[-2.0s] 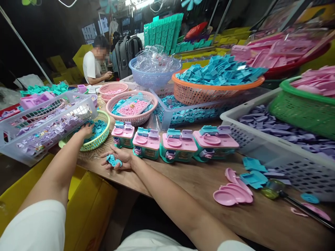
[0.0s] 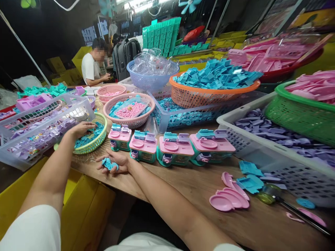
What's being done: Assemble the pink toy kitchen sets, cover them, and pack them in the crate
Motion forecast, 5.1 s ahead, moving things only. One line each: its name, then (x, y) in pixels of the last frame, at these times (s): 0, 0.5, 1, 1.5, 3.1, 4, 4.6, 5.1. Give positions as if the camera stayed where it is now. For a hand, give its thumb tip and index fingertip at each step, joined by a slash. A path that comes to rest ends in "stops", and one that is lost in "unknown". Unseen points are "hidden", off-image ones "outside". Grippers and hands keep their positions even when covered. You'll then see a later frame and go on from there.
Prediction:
handful of blue plastic discs: (109, 164) (110, 160) (140, 167) (177, 176) stops
blue plastic disc: hidden hidden hidden hidden hidden (212, 155) (244, 131) hidden
left hand: (98, 126)/(95, 127) (106, 154)/(108, 142) (174, 179)/(178, 161) (177, 166)/(178, 154) unknown
right hand: (106, 150)/(95, 161) (106, 145)/(104, 154) (167, 163)/(161, 163) (214, 166)/(203, 160) (236, 137)/(226, 136) (214, 155)/(209, 157) (246, 134)/(233, 127) (238, 133)/(225, 129)

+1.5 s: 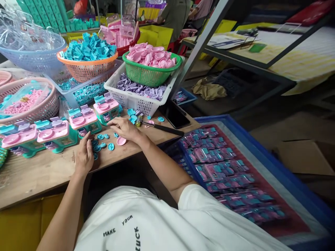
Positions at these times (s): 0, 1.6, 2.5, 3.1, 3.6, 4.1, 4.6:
blue plastic disc: hidden hidden (104, 121) (110, 98) hidden hidden hidden
right hand: (110, 127)/(105, 127) (114, 103)/(112, 104) (105, 120)/(105, 123) (112, 99)/(108, 97) (113, 101)/(109, 100) (115, 102)/(109, 101) (117, 102)/(110, 103)

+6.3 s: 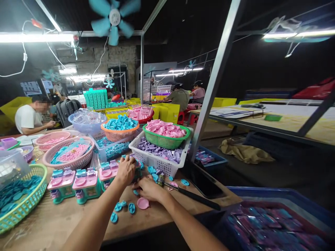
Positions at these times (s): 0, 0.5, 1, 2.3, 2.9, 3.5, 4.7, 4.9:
handful of blue plastic discs: (120, 208) (120, 208) (120, 208) (119, 201) (123, 204) (123, 204) (123, 204) hidden
blue plastic disc: hidden hidden hidden (121, 204) (119, 175) hidden (118, 170) (118, 170)
left hand: (135, 167)/(136, 167) (107, 165)/(110, 162) (108, 168)/(113, 166) (121, 208)/(119, 207) (124, 180)/(119, 183) (114, 169)/(118, 168) (113, 184)/(119, 176) (125, 197)/(129, 193)
right hand: (137, 190)/(131, 190) (126, 177)/(127, 180) (116, 169)/(117, 170) (125, 207)/(123, 200) (124, 179)/(117, 174) (118, 168)/(117, 166) (127, 190)/(126, 181) (131, 196)/(130, 194)

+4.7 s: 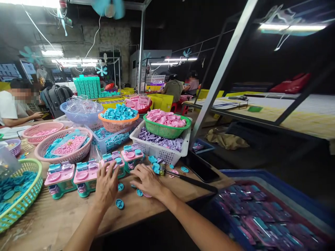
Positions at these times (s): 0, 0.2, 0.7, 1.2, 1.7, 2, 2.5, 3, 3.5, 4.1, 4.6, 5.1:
blue plastic disc: hidden hidden (126, 187) hidden hidden hidden (115, 189) (104, 189) (94, 170) (94, 172) stops
blue plastic disc: (120, 204) (120, 204) (120, 204) (120, 204) (120, 204) (120, 204) (120, 204) (120, 204) (120, 204) (120, 204) (118, 205) (111, 197)
left hand: (115, 176)/(121, 167) (129, 188)/(132, 183) (123, 190)/(123, 191) (92, 180)/(90, 175) (90, 180)/(87, 170) (97, 191)/(99, 184) (118, 191)/(116, 186) (103, 185)/(100, 186) (88, 177)/(93, 169) (95, 183)/(98, 172) (124, 206)/(121, 204) (113, 194)/(111, 195)
right hand: (130, 180)/(128, 172) (134, 185)/(132, 184) (125, 185)/(121, 183) (94, 172)/(92, 174) (92, 171)/(92, 172) (111, 181)/(110, 180) (113, 184)/(115, 189) (106, 187)/(102, 187) (94, 172)/(93, 170) (100, 180)/(97, 175) (132, 188)/(131, 187) (125, 181)/(124, 177)

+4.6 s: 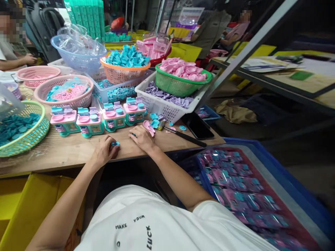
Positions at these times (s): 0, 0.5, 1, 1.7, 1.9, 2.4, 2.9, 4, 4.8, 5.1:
pink and teal toy kitchen set: (64, 121) (64, 121) (64, 121) (64, 121) (64, 121) (64, 121) (64, 121) (67, 126) (65, 130) (66, 130)
blue plastic disc: (114, 144) (108, 137) (105, 142) hidden hidden hidden hidden (85, 146) stops
left hand: (119, 145)/(117, 144) (110, 134)/(109, 136) (109, 142)/(107, 141) (31, 127)/(27, 129) (38, 129)/(34, 128) (27, 124)/(24, 127) (77, 144)/(78, 146) (61, 112)/(64, 111) (58, 117)/(61, 119) (58, 118)/(61, 118)
right hand: (128, 134)/(127, 134) (122, 127)/(121, 125) (106, 143)/(102, 142) (78, 160)/(75, 161) (77, 161)/(76, 163) (76, 158)/(77, 158) (82, 150)/(80, 145) (65, 115)/(66, 117) (64, 117)/(69, 122) (64, 118)/(69, 121)

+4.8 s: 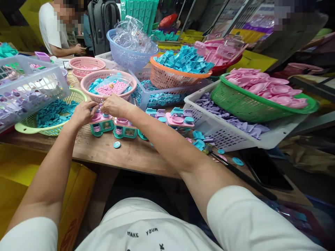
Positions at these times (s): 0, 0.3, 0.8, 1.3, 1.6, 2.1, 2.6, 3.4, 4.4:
pink and teal toy kitchen set: (101, 121) (102, 122) (99, 123) (95, 132) (96, 132) (95, 134) (95, 134) (100, 127) (100, 127)
blue plastic disc: (117, 144) (117, 144) (117, 144) (110, 131) (105, 121) (100, 125) hidden hidden (102, 121)
left hand: (98, 108)/(99, 109) (98, 108)/(99, 109) (98, 112)/(96, 109) (96, 125)/(92, 118) (100, 126)/(94, 122) (100, 129)/(97, 124) (98, 127)/(96, 123) (117, 120)/(123, 100) (165, 152)/(170, 149)
right hand: (105, 109)/(106, 114) (104, 109)/(107, 114) (105, 121)/(104, 122) (117, 144)/(117, 144) (105, 125)/(104, 125) (99, 123)/(98, 123) unknown

